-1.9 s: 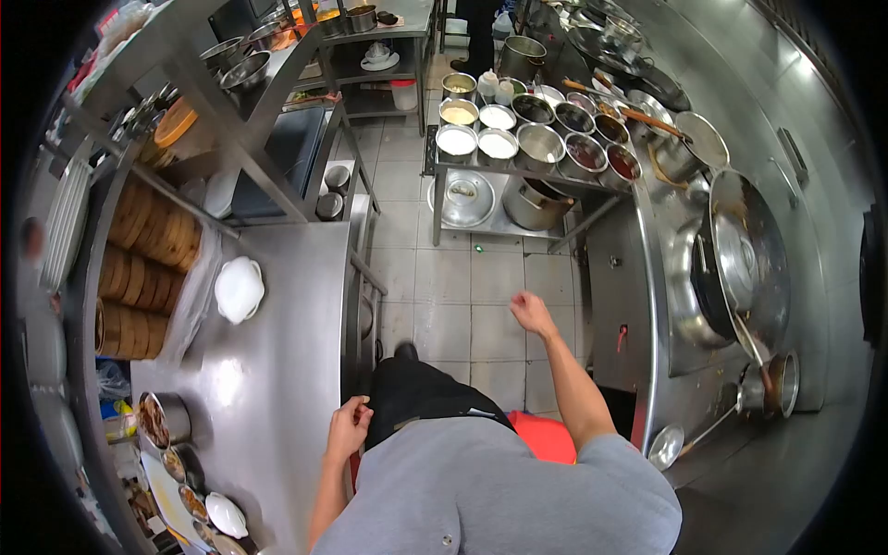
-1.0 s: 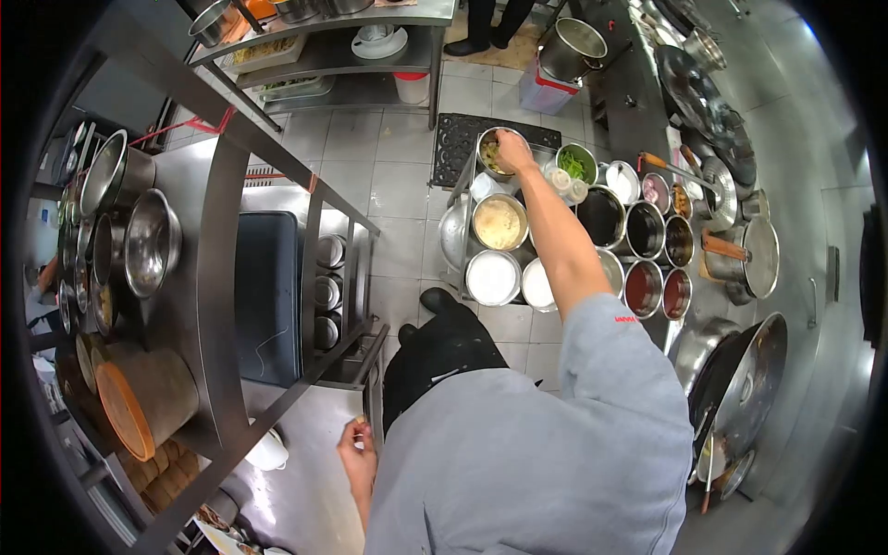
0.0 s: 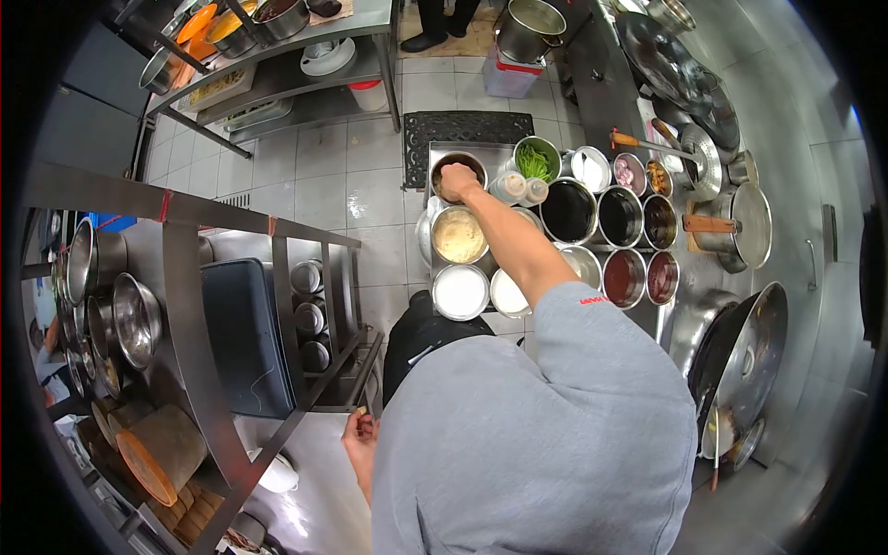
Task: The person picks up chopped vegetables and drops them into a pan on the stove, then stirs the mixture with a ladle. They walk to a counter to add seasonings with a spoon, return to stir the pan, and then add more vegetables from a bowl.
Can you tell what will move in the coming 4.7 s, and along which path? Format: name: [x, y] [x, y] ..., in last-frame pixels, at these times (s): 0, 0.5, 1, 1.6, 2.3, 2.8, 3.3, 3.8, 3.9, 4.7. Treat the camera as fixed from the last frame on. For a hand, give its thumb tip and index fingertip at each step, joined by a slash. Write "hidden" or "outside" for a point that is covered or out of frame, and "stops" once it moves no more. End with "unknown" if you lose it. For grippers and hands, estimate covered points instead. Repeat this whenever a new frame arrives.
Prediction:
handful of chopped green onion: [448, 172] [451, 180] [455, 166] [452, 167] outside outside outside outside outside outside
left hand: [378, 421]/[365, 411] [404, 441]/[392, 429] [425, 465]/[411, 456] [453, 502]/[442, 499] outside outside outside outside outside outside
right hand: [445, 183]/[447, 181] [447, 179]/[445, 177] [446, 166]/[442, 169] [435, 160]/[424, 161] outside outside outside outside outside outside

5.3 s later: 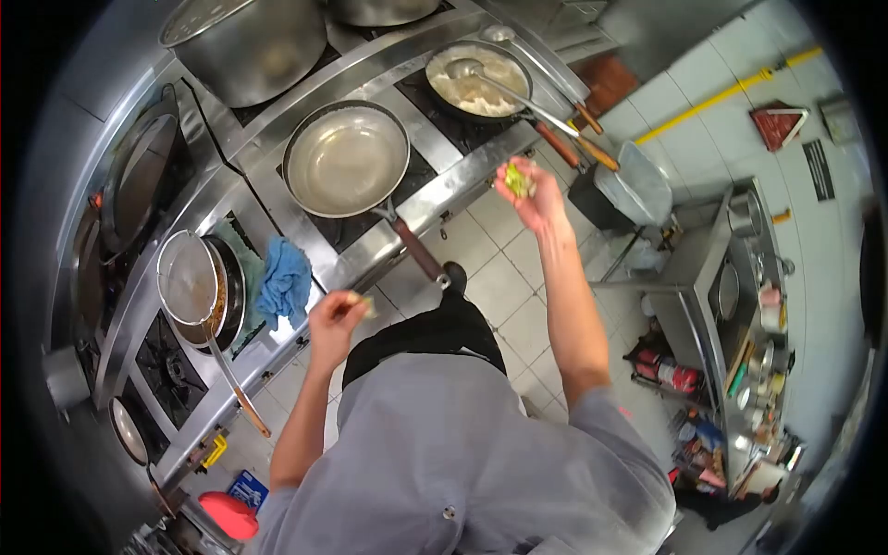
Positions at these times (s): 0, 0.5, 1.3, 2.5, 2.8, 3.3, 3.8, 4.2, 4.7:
handful of chopped green onion: [518, 179] [476, 86] hidden hidden hidden hidden hidden hidden hidden
steel ladle with wooden grip: [534, 108] [524, 99] [563, 127] [547, 88] [545, 100] [555, 111] [559, 99] [556, 99] [548, 115]
left hand: [359, 311]/[356, 308] [331, 315]/[314, 301] [306, 309]/[287, 300] [548, 146]/[550, 148] [502, 177]/[502, 177] [484, 186]/[481, 190] stops
right hand: [520, 165]/[512, 159] [528, 95]/[529, 90] [579, 138]/[569, 144] [586, 117]/[582, 102] [576, 120]/[565, 121] [589, 138]/[578, 135] [592, 133]/[585, 126] [582, 130]/[577, 123] [576, 123]/[560, 133]

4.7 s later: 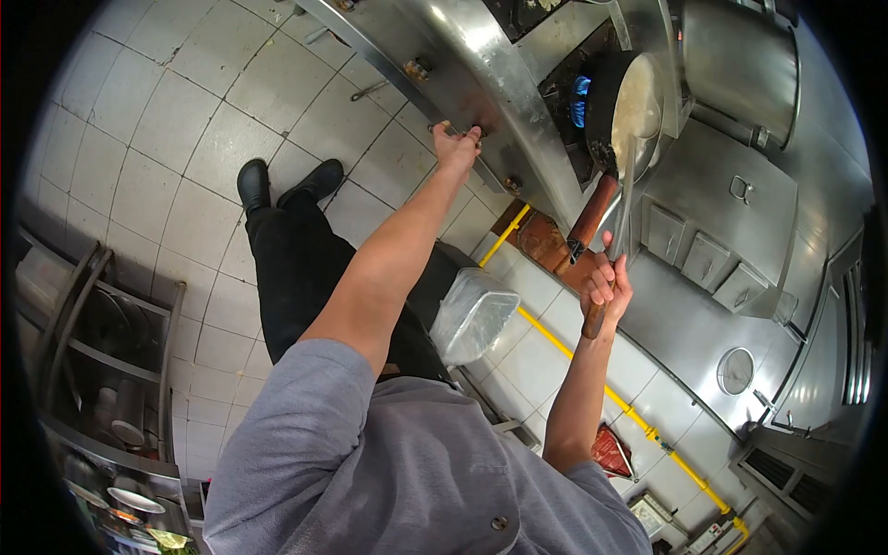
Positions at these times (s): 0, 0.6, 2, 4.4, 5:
steel ladle with wooden grip: [623, 215] [620, 233] hidden hidden hidden
left hand: [481, 129]/[452, 123] [476, 124]/[444, 124] [111, 399]/[93, 379] unknown
right hand: [627, 256]/[609, 235] [628, 286]/[611, 260] [606, 379]/[658, 357] unknown

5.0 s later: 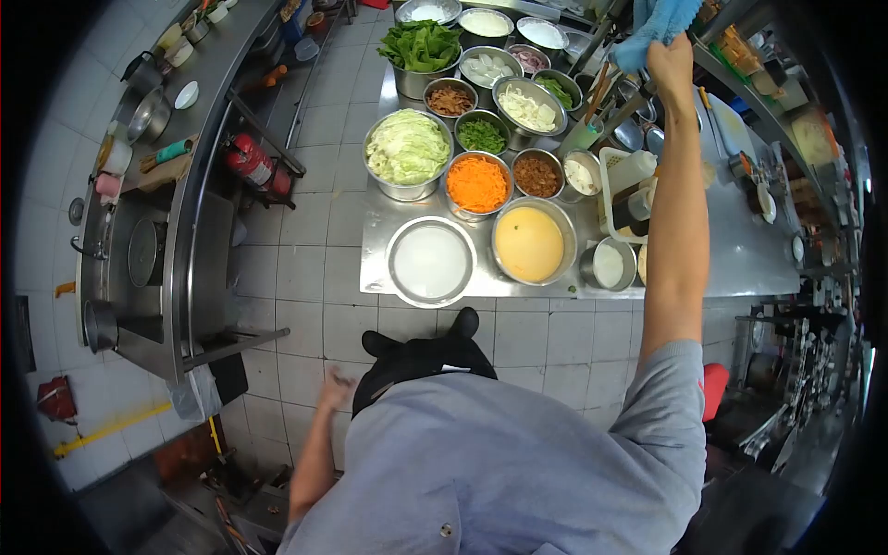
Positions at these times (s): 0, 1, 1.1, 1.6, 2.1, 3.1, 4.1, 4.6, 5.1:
steel ladle with wooden grip: hidden hidden [257, 554] [257, 554] outside outside outside outside outside
brass stove knob: hidden hidden hidden outside outside outside [305, 542] stops
left hand: [350, 379]/[336, 367] [297, 448]/[293, 439] [297, 457]/[294, 452] [367, 439]/[378, 442] [365, 490]/[371, 489] [324, 520]/[328, 516] [320, 510]/[316, 509] [318, 512]/[316, 509] [331, 503]/[346, 500]
right hand: [652, 35]/[655, 31] [266, 357]/[283, 340] [257, 354]/[264, 342] [210, 501]/[206, 501] [259, 551]/outside outside/[245, 554] outside [231, 547]/[229, 547] outside/[238, 553]

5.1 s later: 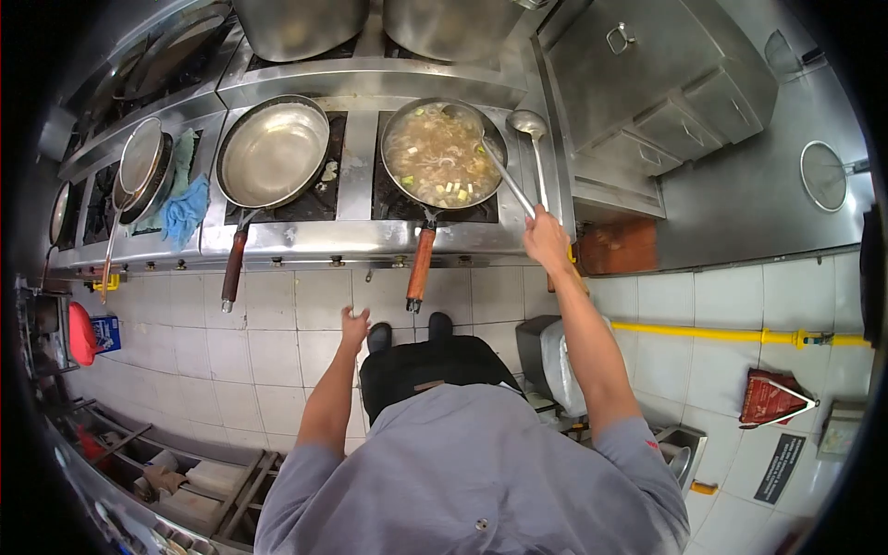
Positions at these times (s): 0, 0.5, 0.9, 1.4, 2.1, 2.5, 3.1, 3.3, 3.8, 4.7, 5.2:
steel ladle with wooden grip: [516, 191] [504, 209] [525, 217] [512, 217] [546, 213] [593, 232] [690, 462] [674, 541] outside outside outside
left hand: [367, 310]/[351, 307] [314, 415]/[301, 411] [304, 388]/[291, 378] [291, 388]/[280, 377] [288, 385]/[277, 374] [299, 369]/[287, 355] [328, 377]/[318, 360] [343, 376]/[336, 354] [367, 395]/[358, 373] [412, 435]/[402, 411] [348, 369]/[339, 349]
right hand: [530, 221]/[538, 219] [515, 232]/[525, 230] [537, 246]/[549, 242] [521, 239]/[533, 236] [560, 250]/[570, 246] [603, 274]/[613, 275] [728, 552]/[744, 529] outside unknown

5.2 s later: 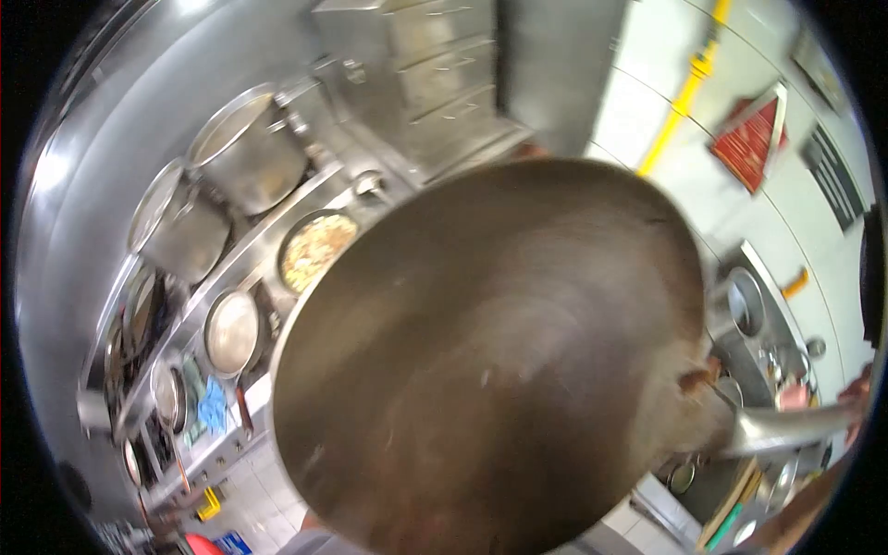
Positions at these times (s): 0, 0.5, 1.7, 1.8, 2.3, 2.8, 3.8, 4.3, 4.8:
steel ladle with wooden grip: [721, 427] [720, 469] [745, 455] [740, 457] [756, 433] [702, 439] [489, 337] [552, 385] [561, 363]
left hand: [381, 444]/[368, 434] [406, 436]/[396, 418] [434, 435]/[424, 415] [436, 438]/[427, 418] [409, 452]/[398, 433] [379, 461]/[366, 448] [393, 478]/[387, 477] [357, 348]/[362, 352] [358, 345]/[365, 349]

